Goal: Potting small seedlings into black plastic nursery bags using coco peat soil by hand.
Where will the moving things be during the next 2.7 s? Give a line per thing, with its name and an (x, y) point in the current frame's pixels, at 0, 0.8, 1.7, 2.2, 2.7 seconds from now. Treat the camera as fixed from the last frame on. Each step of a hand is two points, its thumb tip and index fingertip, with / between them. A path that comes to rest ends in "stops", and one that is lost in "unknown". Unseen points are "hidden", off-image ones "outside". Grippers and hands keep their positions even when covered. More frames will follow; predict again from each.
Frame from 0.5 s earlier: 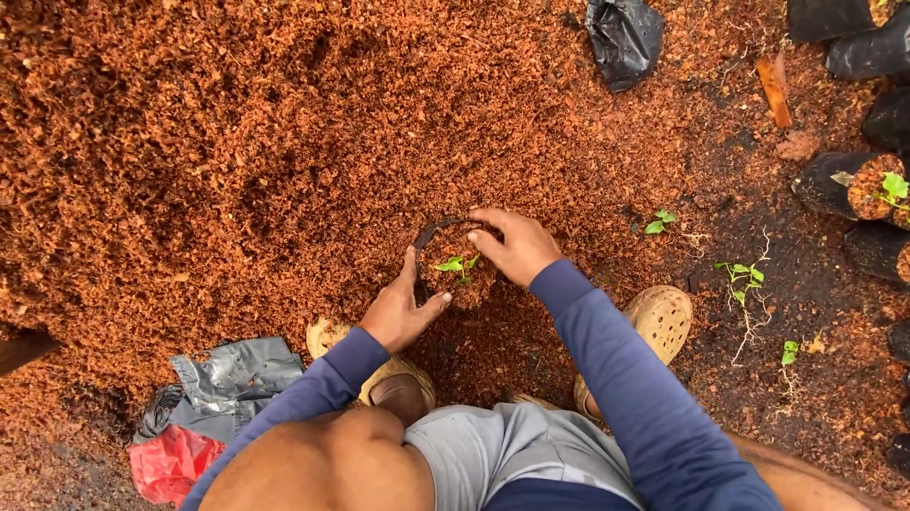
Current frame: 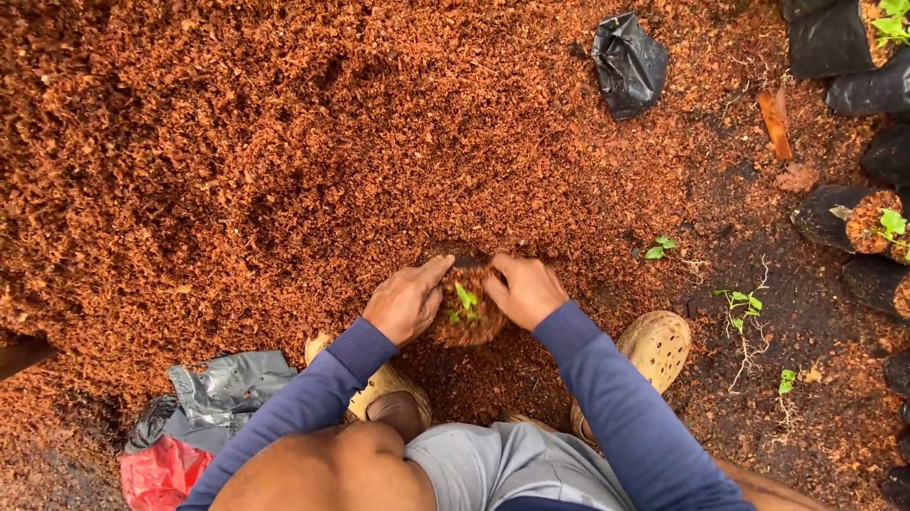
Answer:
black nursery bag with soil and seedling: (466, 301) (482, 310) stops
left hand: (431, 289)/(444, 254) (424, 292)/(436, 273) (485, 363)/(483, 326) (455, 305)/(466, 281) (454, 305)/(455, 276)
right hand: (495, 281)/(493, 278) (518, 251)/(513, 244) (495, 302)/(473, 297) (504, 294)/(507, 256) (510, 313)/(511, 273)

